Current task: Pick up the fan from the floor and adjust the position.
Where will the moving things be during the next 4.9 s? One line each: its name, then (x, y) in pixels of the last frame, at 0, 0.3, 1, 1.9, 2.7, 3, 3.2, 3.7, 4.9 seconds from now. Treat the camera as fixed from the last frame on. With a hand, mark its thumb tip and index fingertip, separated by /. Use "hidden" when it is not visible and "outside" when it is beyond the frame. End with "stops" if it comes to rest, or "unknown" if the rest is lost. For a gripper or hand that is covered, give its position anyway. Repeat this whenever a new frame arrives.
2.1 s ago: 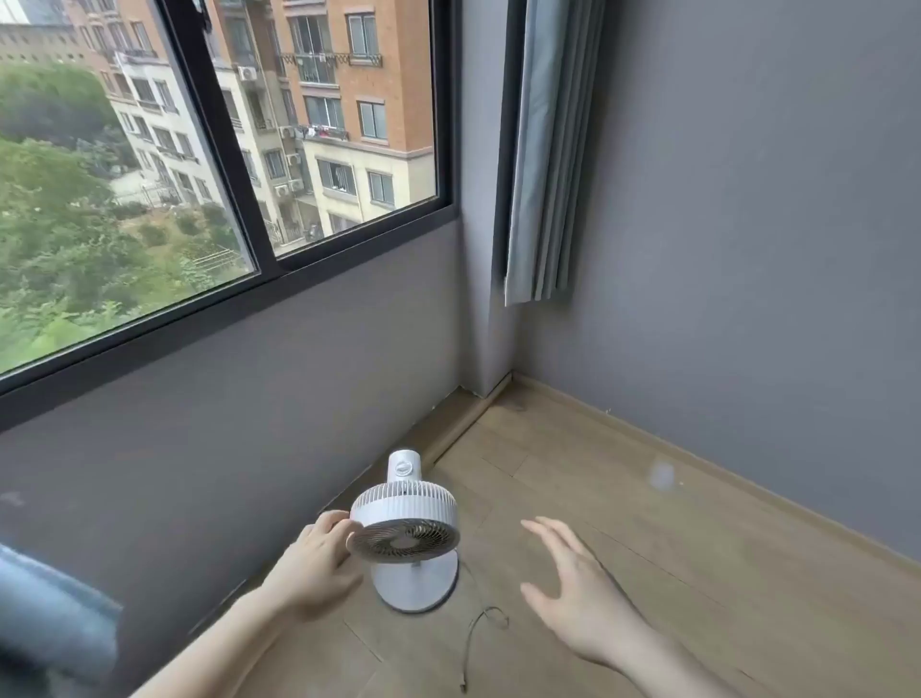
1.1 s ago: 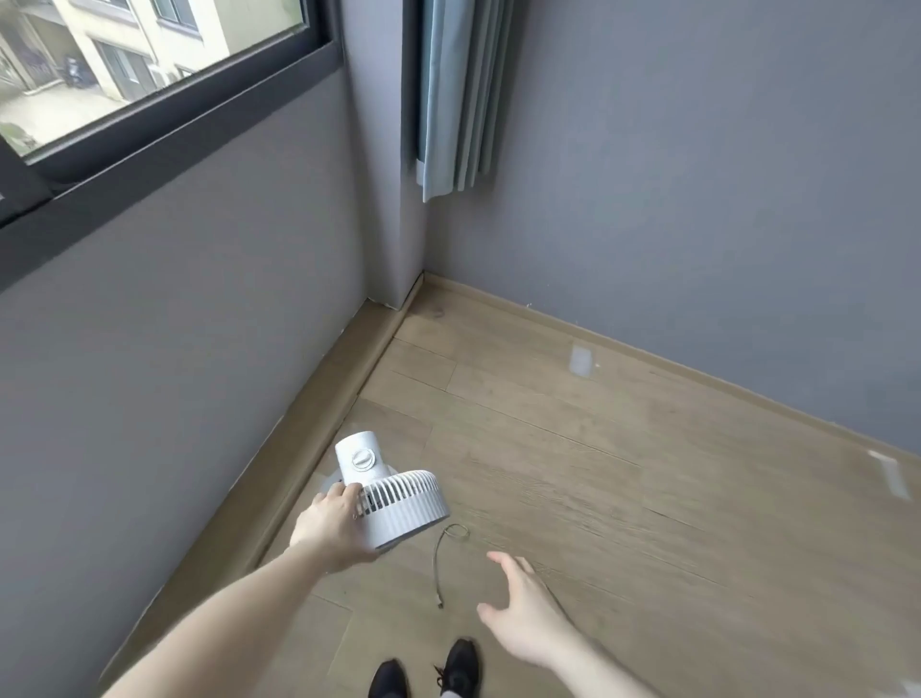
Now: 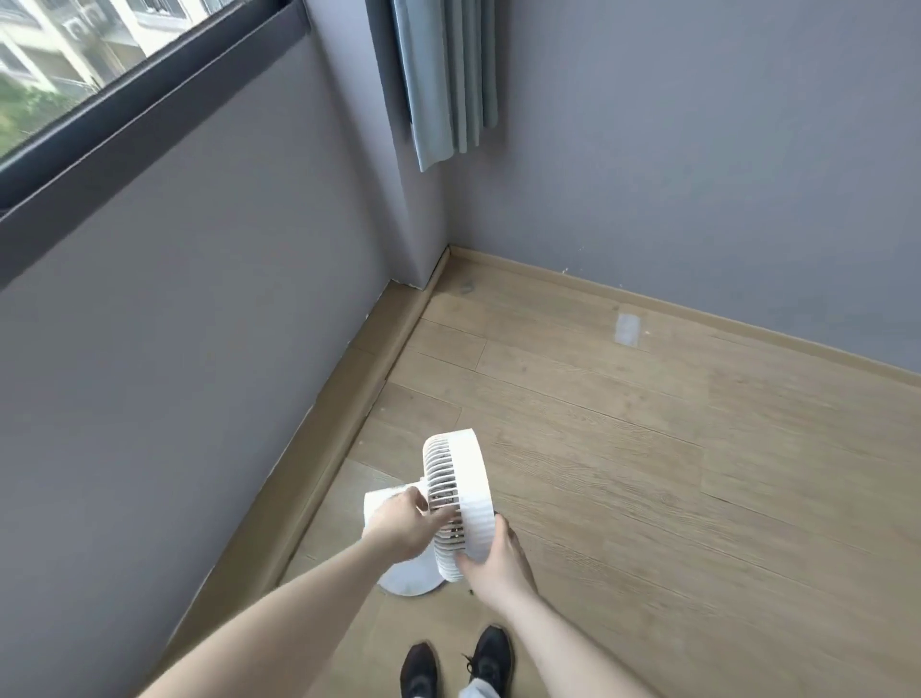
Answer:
white pedestal fan: (439, 507) (416, 506) (385, 502) (441, 518) (507, 527) (510, 519) (505, 499) (483, 446) (604, 284)
white fan power cord: (456, 561) (456, 561) (456, 561) (456, 561) (456, 561) (456, 561) (456, 561) (397, 512) (414, 585)
left hand: (454, 508)/(423, 511) (362, 529)/(368, 482) (347, 573)/(358, 528) (300, 572)/(309, 553) (382, 539)/(371, 531) (384, 528)/(371, 527) (382, 524)/(374, 526) (387, 515)/(378, 520) (409, 527)/(375, 510)
right hand: (458, 552)/(491, 513) (462, 533)/(475, 508) (433, 465)/(430, 426) (386, 606)/(407, 576) (436, 564)/(458, 566) (434, 557)/(458, 566) (436, 554)/(454, 568) (445, 547)/(448, 562) (568, 618)/(572, 650)

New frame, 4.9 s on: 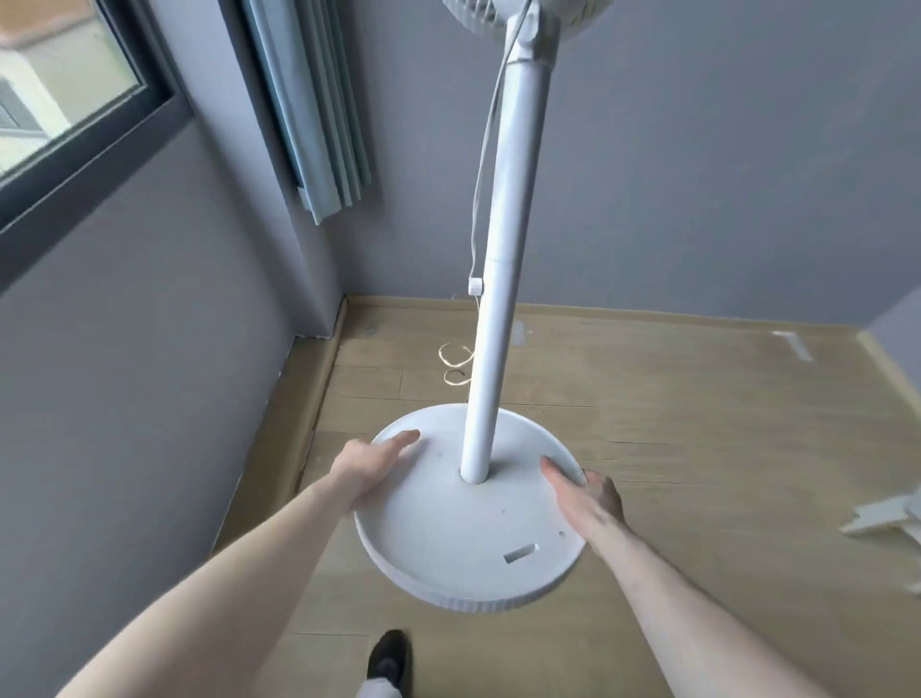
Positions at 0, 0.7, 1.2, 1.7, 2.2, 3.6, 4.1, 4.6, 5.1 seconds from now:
white pedestal fan: (504, 245) (637, 155) (784, 126) (916, 101) outside outside outside outside (891, 225)
white fan power cord: (471, 353) (561, 259) (700, 218) (836, 188) (920, 168) outside outside outside outside
left hand: (422, 432)/(381, 457) (562, 347)/(516, 372) (740, 302)/(679, 333) (854, 263)/(794, 286) outside/(869, 252) outside outside outside outside
right hand: (546, 457)/(555, 488) (682, 372)/(685, 402) (854, 323)/(853, 352) outside outside outside outside outside outside

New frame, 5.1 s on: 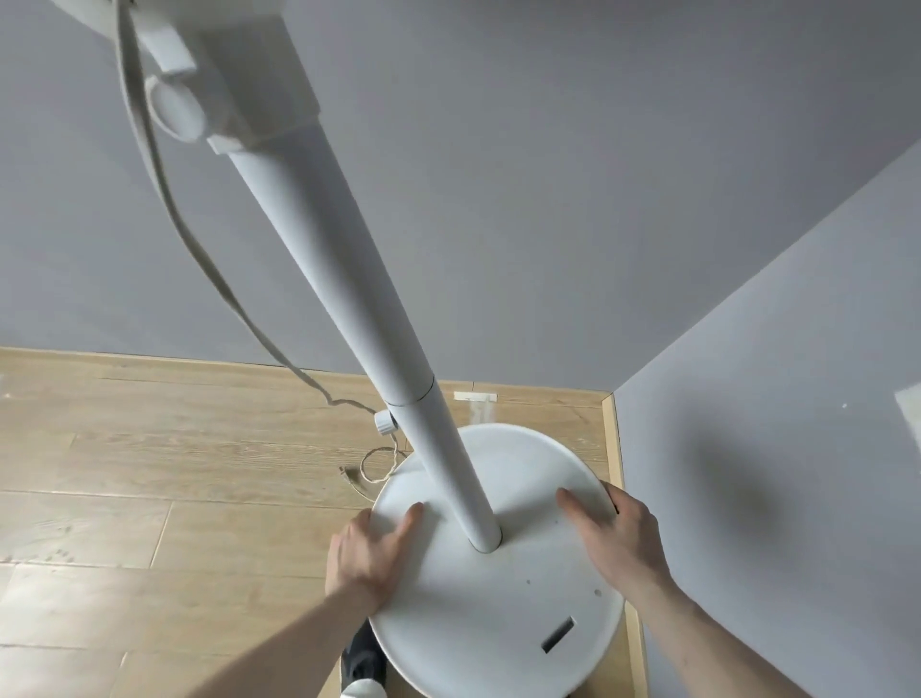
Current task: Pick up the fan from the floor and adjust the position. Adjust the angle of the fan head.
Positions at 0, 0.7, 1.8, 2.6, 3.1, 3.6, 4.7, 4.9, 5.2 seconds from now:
white pedestal fan: (353, 295) (442, 397) (468, 410) (471, 420) (500, 420) (547, 437) (562, 501) stops
white fan power cord: (338, 402) (451, 449) (491, 577) stops
left hand: (418, 500)/(393, 535) (465, 490)/(449, 507) (483, 495)/(459, 506) (504, 480)/(496, 472) (521, 481)/(511, 475) (543, 493)/(532, 485) (525, 540)/(520, 526) (541, 529)/(528, 483) (581, 517)/(564, 470)
right hand: (562, 495)/(570, 505) (542, 482)/(551, 493) (546, 488)/(551, 495) (549, 483)/(569, 480) (553, 498)/(567, 482) (549, 548)/(554, 534) (583, 572)/(601, 533) stops

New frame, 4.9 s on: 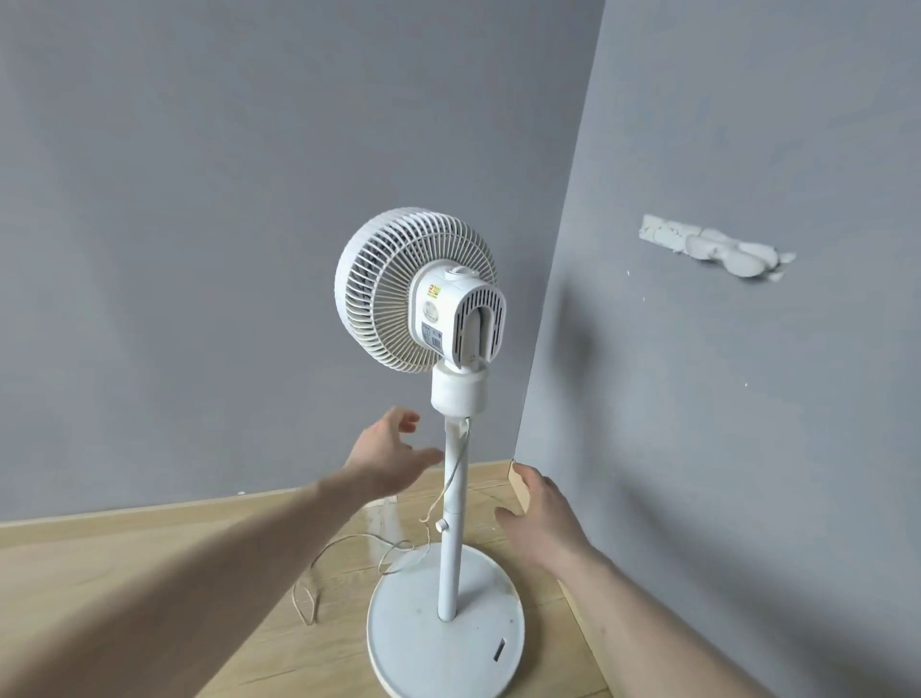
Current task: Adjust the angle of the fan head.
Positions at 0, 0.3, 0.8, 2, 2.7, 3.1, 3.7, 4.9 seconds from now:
white pedestal fan: (458, 417) (458, 418) (467, 424) (507, 419) (490, 415) (496, 411) (513, 410) (509, 422)
left hand: (442, 453)/(418, 421) (475, 407)/(448, 382) (496, 408)/(466, 373) (501, 419)/(484, 367) (419, 350)/(357, 298) (439, 349)/(366, 298) (487, 350)/(415, 281) (496, 340)/(433, 273)
right hand: (502, 506)/(515, 461) (497, 492)/(514, 449) (513, 476)/(527, 437) (528, 464)/(543, 421) (481, 427)/(505, 404) (486, 410)/(504, 403) (514, 415)/(528, 394) (508, 409)/(525, 404)

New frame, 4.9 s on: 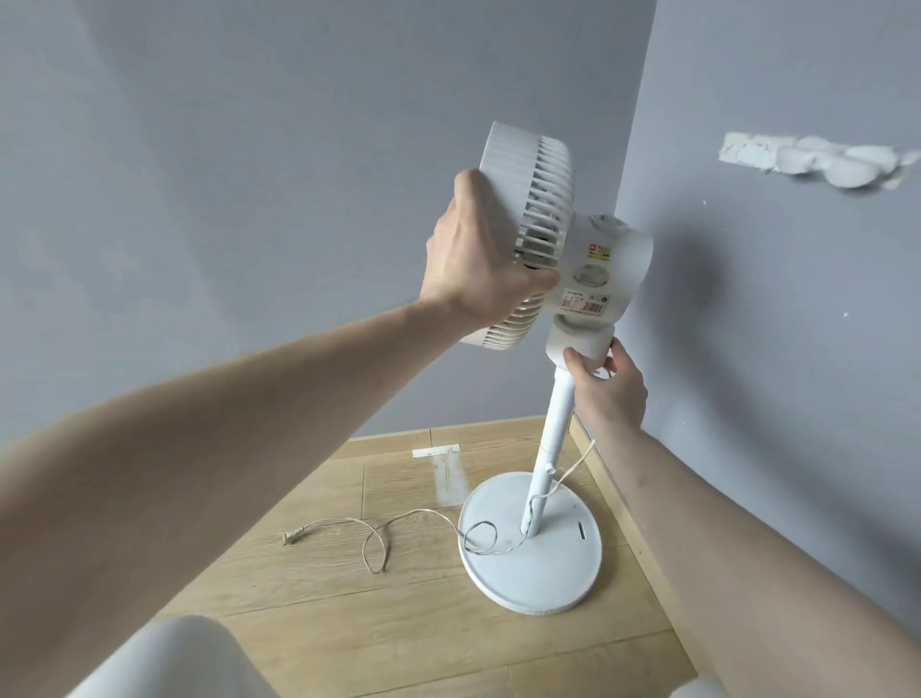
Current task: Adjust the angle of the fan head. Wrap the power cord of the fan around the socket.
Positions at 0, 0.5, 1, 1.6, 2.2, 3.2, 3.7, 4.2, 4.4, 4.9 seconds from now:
white pedestal fan: (571, 360) (580, 343) (551, 346) (555, 355) (560, 343) (569, 175) stops
white fan power cord: (463, 534) (463, 534) (501, 557) (543, 589) (707, 549) outside outside outside outside outside
left hand: (558, 271)/(492, 207) (569, 257)/(501, 185) (521, 247)/(444, 206) (517, 245)/(439, 219) (514, 244)/(435, 226) (639, 187)/(642, 150) (739, 146)/(745, 159) (746, 156)/(766, 160) (754, 151)/(782, 150) (744, 175)/(771, 172)
right hand: (570, 349)/(587, 345) (581, 343)/(603, 330) (588, 406)/(580, 436) (614, 380)/(605, 397) (642, 260)/(630, 269) outside outside outside outside outside/(911, 179)

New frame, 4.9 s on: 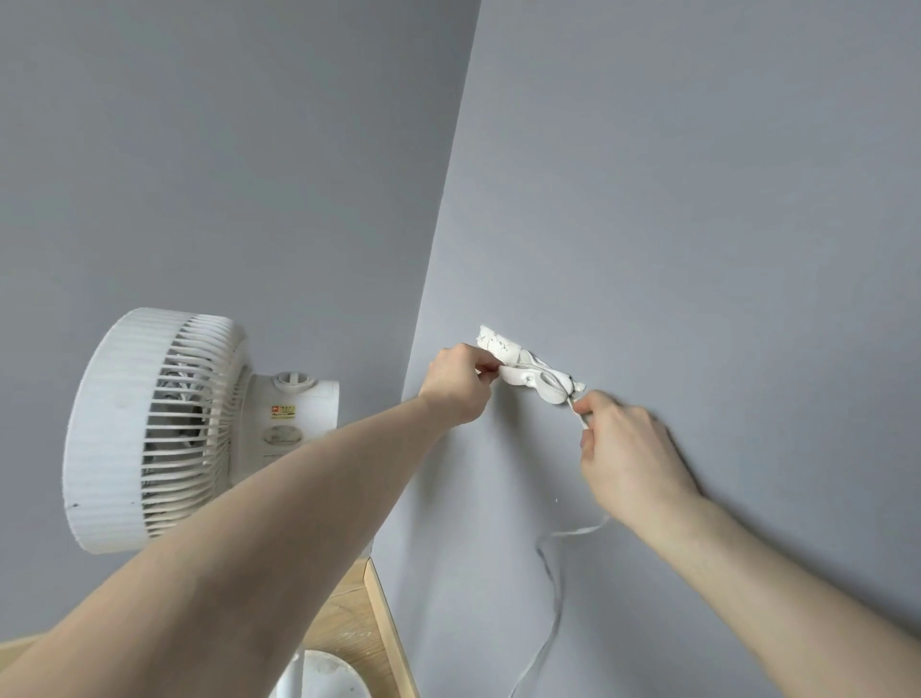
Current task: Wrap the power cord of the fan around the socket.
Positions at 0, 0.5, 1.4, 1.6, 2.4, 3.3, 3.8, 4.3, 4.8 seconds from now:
white fan power cord: (554, 534) (506, 499) (489, 453) (482, 451) (468, 412) (550, 236) (512, 216) (607, 174) (703, 173)
left hand: (485, 371)/(504, 372) (483, 366)/(495, 376) (478, 427)/(494, 423) (473, 422)/(490, 416) (495, 295)/(496, 296) (542, 79)/(534, 57) (471, 85)/(440, 124) outside outside
right hand: (599, 433)/(579, 406) (535, 442)/(535, 462) (495, 416)/(484, 399) (500, 432)/(499, 414) (559, 411)/(534, 366) (563, 409)/(543, 383) (558, 421)/(544, 385) (554, 424)/(542, 381) (582, 275)/(583, 272)

